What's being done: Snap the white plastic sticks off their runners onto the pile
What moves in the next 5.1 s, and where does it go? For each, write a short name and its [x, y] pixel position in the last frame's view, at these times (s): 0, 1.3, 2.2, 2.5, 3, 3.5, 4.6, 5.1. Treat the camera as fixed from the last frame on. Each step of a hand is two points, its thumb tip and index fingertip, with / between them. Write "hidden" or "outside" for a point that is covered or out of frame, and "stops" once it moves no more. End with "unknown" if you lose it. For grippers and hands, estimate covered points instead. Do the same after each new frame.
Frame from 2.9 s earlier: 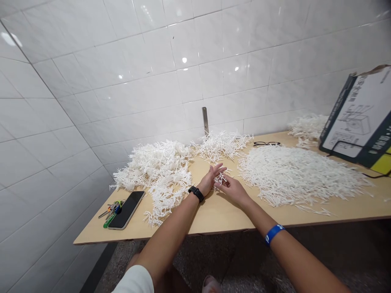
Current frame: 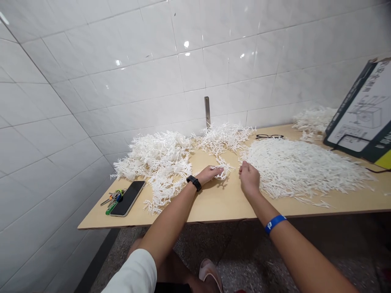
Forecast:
white plastic runner with sticks: [222, 172] [228, 183] [227, 183] [226, 185] [226, 183] [226, 180] [226, 180] [225, 183]
left hand: [225, 171]/[218, 178] [231, 179]/[219, 184] [231, 180]/[219, 184] [230, 182]/[222, 187] stops
right hand: [245, 163]/[239, 168] [258, 159]/[250, 155] [257, 160]/[250, 155] [226, 176]/[223, 175] [235, 154]/[233, 161] [226, 172]/[229, 181] [228, 168]/[228, 174] [252, 158]/[245, 156]

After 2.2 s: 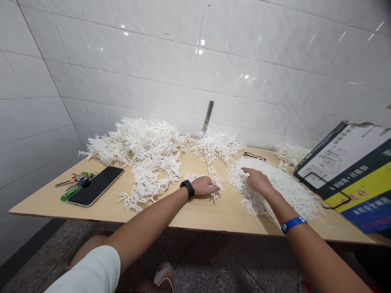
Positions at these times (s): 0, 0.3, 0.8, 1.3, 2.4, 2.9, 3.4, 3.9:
white plastic runner with sticks: [215, 191] [213, 193] [213, 191] [214, 188] [214, 188] [212, 191] [212, 192] [206, 169]
left hand: [219, 189]/[206, 191] [217, 191]/[208, 194] [217, 190]/[207, 191] [217, 189]/[209, 192] [215, 190]/[208, 191] [215, 190]/[208, 192] [214, 190]/[206, 191] [206, 162]/[200, 173]
right hand: [245, 175]/[240, 169] [216, 185]/[212, 183] [230, 165]/[225, 171] [217, 180]/[216, 189] [219, 177]/[216, 182] [241, 173]/[234, 169] [233, 179]/[229, 185] [257, 194]/[247, 181]

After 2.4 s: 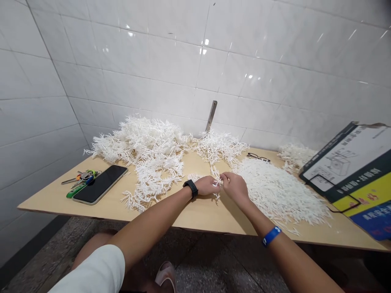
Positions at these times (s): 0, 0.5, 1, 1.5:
white plastic runner with sticks: [217, 188] [216, 191] [215, 192] [209, 169]
left hand: [218, 191]/[211, 192] [219, 191]/[212, 192] [217, 190]/[209, 191] [210, 162]/[203, 172]
right hand: [222, 177]/[220, 182] [245, 173]/[238, 169] [237, 180]/[232, 186] [262, 196]/[251, 182]

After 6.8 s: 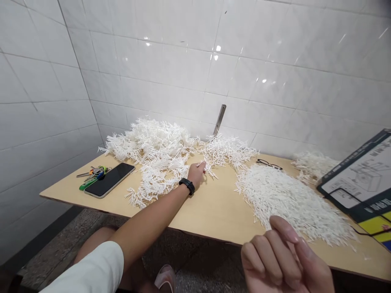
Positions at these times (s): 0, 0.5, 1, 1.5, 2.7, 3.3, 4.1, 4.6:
right hand: [304, 240]/[296, 248] [313, 262]/[304, 265] [323, 265]/[313, 270] [319, 261]/[307, 266] [289, 234]/[279, 241] [290, 237]/[279, 243] [267, 229]/[264, 253] [141, 171]/[137, 174]

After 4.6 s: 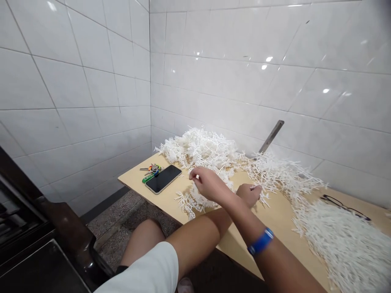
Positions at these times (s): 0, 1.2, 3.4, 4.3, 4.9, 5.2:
white plastic runner with sticks: hidden [263, 197] [271, 201] [271, 205] [275, 200] [273, 198]
right hand: [196, 180]/[191, 181] [180, 181]/[178, 183] outside [276, 195]/[270, 206] [329, 212]/[326, 196] [283, 197]/[277, 196]

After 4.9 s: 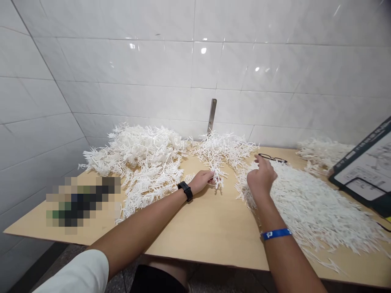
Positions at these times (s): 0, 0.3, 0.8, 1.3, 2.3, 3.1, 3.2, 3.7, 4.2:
white plastic runner with sticks: [217, 178] [215, 176] [217, 175] [215, 176] [211, 174] [207, 179] [206, 179] [205, 179] [211, 178]
left hand: [215, 173]/[213, 183] [214, 172]/[213, 181] [216, 176]/[215, 174] [213, 173]/[213, 177] [211, 171]/[211, 173] [209, 170]/[207, 175] [209, 170]/[207, 175] [206, 166]/[204, 171] [212, 170]/[209, 171]
right hand: [255, 172]/[252, 159] [220, 173]/[218, 173] [219, 172]/[223, 179] [214, 179]/[214, 175] [210, 179]/[215, 186] [208, 179]/[210, 194] [208, 179]/[210, 193] [215, 175]/[212, 183] [233, 169]/[226, 171]

